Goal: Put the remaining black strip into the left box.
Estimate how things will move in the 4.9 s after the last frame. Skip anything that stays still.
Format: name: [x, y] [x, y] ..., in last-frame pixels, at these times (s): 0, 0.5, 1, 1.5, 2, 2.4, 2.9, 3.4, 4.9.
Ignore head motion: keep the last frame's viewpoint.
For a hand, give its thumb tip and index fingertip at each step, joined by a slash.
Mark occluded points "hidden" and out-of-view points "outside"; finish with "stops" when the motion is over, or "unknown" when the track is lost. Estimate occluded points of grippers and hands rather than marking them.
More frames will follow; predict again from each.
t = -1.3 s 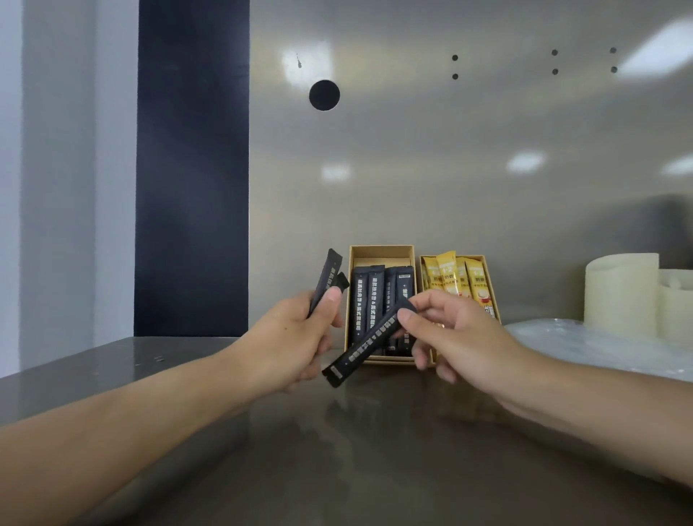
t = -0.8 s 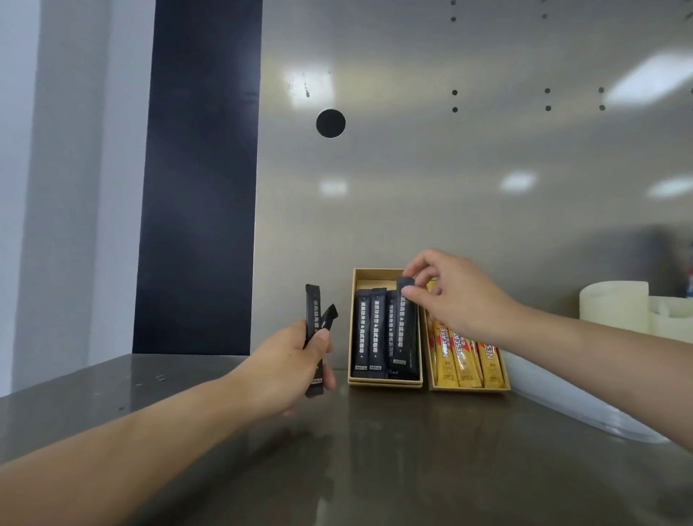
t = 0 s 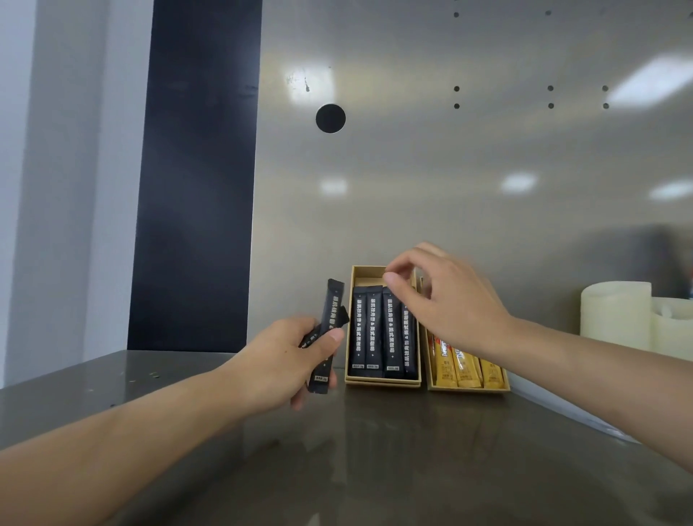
black stick sachet: [327, 334] [366, 312] [364, 326] stops
black stick sachet: [312, 336] [319, 328] [319, 325] [326, 326] [349, 333] [376, 310] [409, 326] stops
left hand: [340, 326]/[333, 351] [327, 324]/[331, 352] [320, 323]/[329, 346] [331, 328]/[341, 345] [341, 312]/[354, 355] [348, 330]/[350, 345] [356, 340]/[360, 353] [357, 355]/[363, 352] [371, 368]/[381, 317]
right hand: [385, 275]/[386, 274] [381, 277]/[383, 283] [354, 293]/[362, 281] [369, 276]/[364, 276] [373, 315]/[367, 313] [395, 286]/[401, 262] [402, 301]/[398, 284] [397, 317]/[395, 285] [424, 334]/[429, 325]

